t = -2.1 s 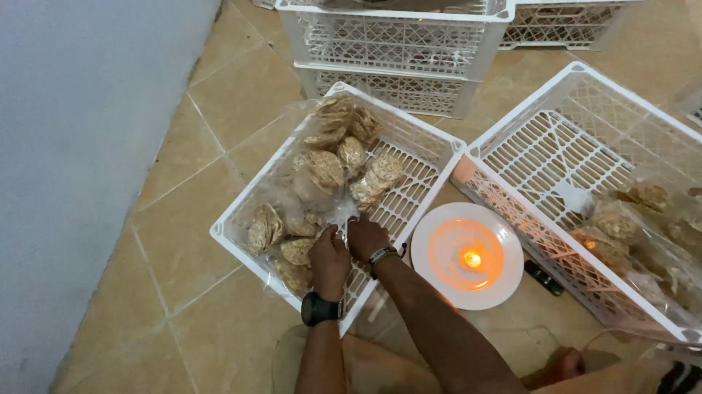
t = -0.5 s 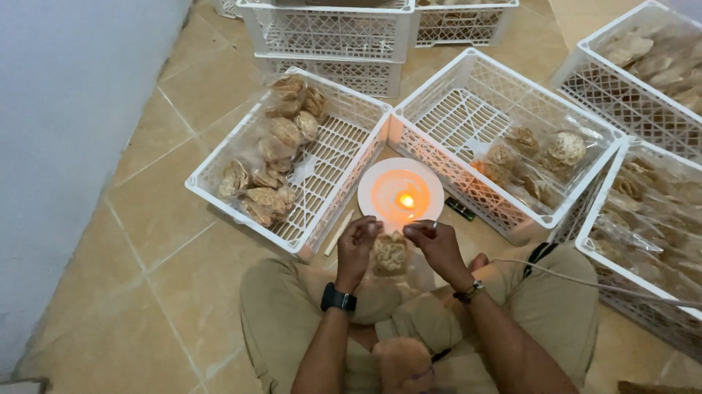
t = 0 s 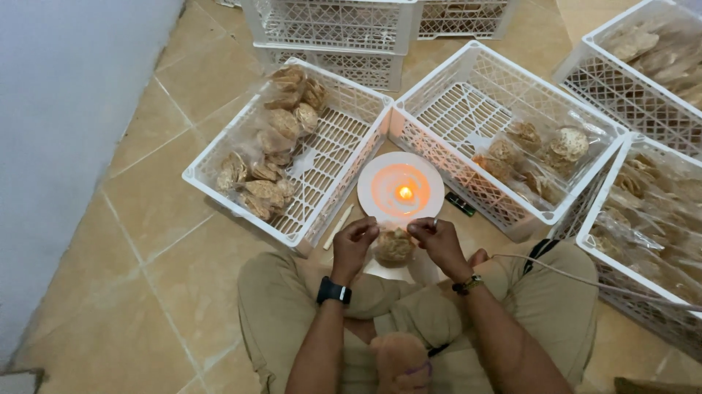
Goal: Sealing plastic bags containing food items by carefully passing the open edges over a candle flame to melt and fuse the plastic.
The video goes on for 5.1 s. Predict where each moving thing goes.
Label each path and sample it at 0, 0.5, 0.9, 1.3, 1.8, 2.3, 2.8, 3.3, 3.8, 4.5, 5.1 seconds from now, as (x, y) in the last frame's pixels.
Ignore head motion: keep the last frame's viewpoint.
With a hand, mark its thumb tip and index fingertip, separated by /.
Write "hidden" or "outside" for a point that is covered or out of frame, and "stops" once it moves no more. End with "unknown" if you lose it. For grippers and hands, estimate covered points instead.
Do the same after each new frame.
left hand: (379, 228)/(374, 221) (369, 221)/(372, 220) (384, 234)/(384, 228) (371, 227)/(385, 227) (379, 236)/(373, 232) (379, 233)/(376, 233) (382, 227)/(376, 227) (377, 215)/(379, 214) (382, 213)/(379, 205) (387, 216)/(385, 215) (391, 223)/(373, 201)
right hand: (408, 229)/(411, 226) (410, 222)/(408, 226) (401, 233)/(402, 226) (402, 231)/(404, 227) (407, 234)/(407, 230) (409, 235)/(408, 232) (413, 228)/(412, 224) (419, 218)/(418, 216) (421, 216)/(418, 213) (420, 217)/(419, 213) (414, 219)/(415, 216)

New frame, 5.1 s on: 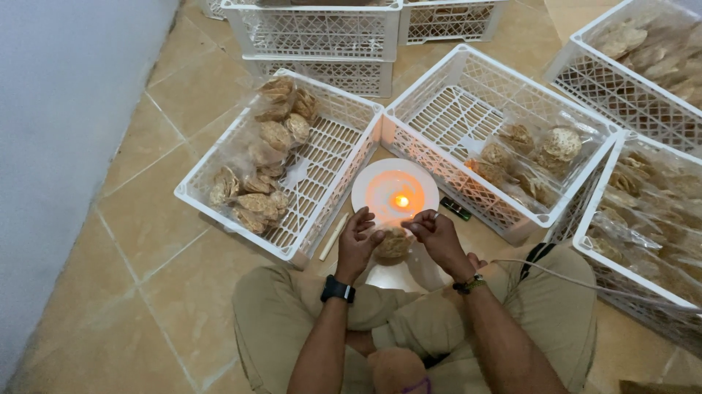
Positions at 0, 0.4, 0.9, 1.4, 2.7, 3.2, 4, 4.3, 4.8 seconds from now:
clear plastic bag of round crackers: (392, 247) (388, 253) (392, 263) (394, 263) (392, 254) (398, 262) (390, 258) stops
left hand: (385, 230)/(366, 208) (382, 233)/(380, 230) (380, 232)/(379, 234) (383, 235)/(380, 234) (371, 226)/(375, 222) (358, 223)/(363, 211) (379, 230)/(384, 227) (378, 230)/(383, 227) (376, 229)/(372, 224)
right hand: (409, 225)/(409, 222) (402, 231)/(412, 210) (393, 243)/(395, 232) (401, 243)/(401, 235) (412, 220)/(404, 223) (413, 218)/(403, 225) (404, 243)/(403, 239) (401, 231)/(401, 228) (413, 226)/(410, 222)

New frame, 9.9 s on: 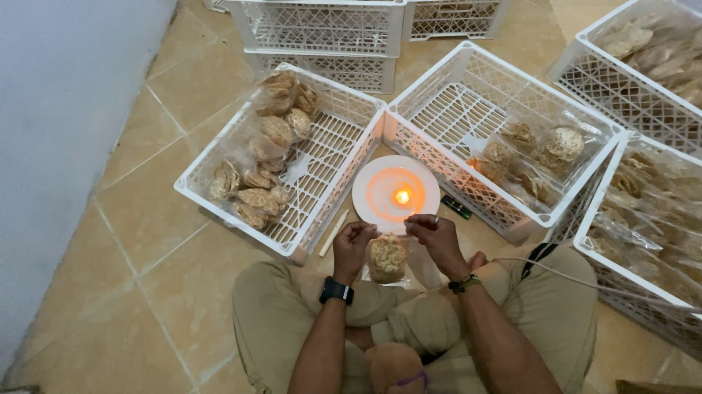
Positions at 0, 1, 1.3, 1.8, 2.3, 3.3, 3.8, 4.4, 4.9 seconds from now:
left hand: (371, 225)/(372, 226) (384, 233)/(379, 228) (384, 234)/(378, 228) (371, 230)/(370, 222) (392, 231)/(390, 228) (383, 231)/(382, 227) (379, 231)/(378, 225) (366, 226)/(371, 225) (374, 229)/(373, 229)

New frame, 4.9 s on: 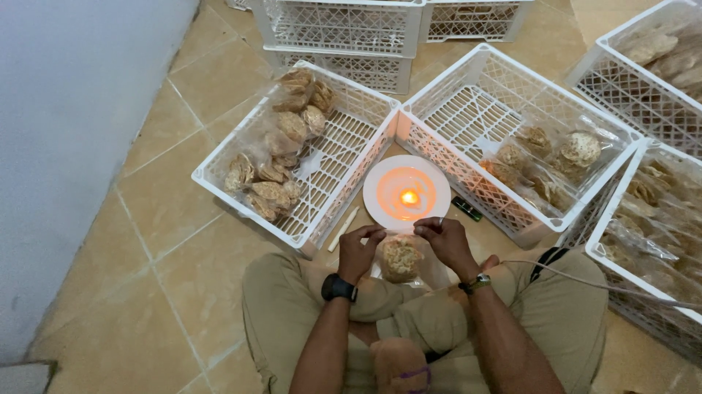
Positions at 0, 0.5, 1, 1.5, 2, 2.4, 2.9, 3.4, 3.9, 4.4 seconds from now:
left hand: (385, 230)/(384, 229) (380, 227)/(383, 227) (382, 227)/(384, 226) (380, 227)/(384, 227) (377, 229)/(381, 228) (385, 229)/(383, 230) (393, 235)/(389, 236) (370, 223)/(378, 224) (401, 224)/(397, 219) (399, 230)/(396, 229)

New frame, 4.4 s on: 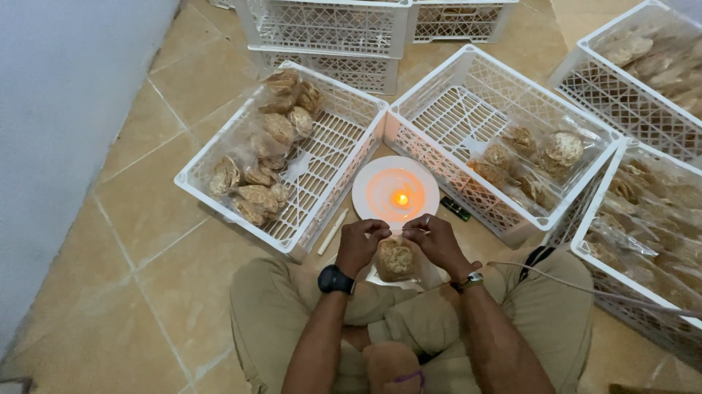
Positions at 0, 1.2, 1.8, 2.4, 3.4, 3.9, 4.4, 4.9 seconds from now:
left hand: (391, 231)/(388, 230) (404, 239)/(399, 225) (394, 231)/(393, 225) (376, 231)/(377, 226) (367, 228)/(371, 223) (405, 223)/(402, 209) (402, 221)/(401, 219) (400, 225)/(397, 222)
right hand: (403, 233)/(406, 229) (410, 224)/(408, 232) (405, 232)/(406, 226) (414, 226)/(411, 221) (414, 223)/(411, 219) (414, 225)/(409, 219) (410, 226)/(410, 220) (408, 229)/(409, 218)

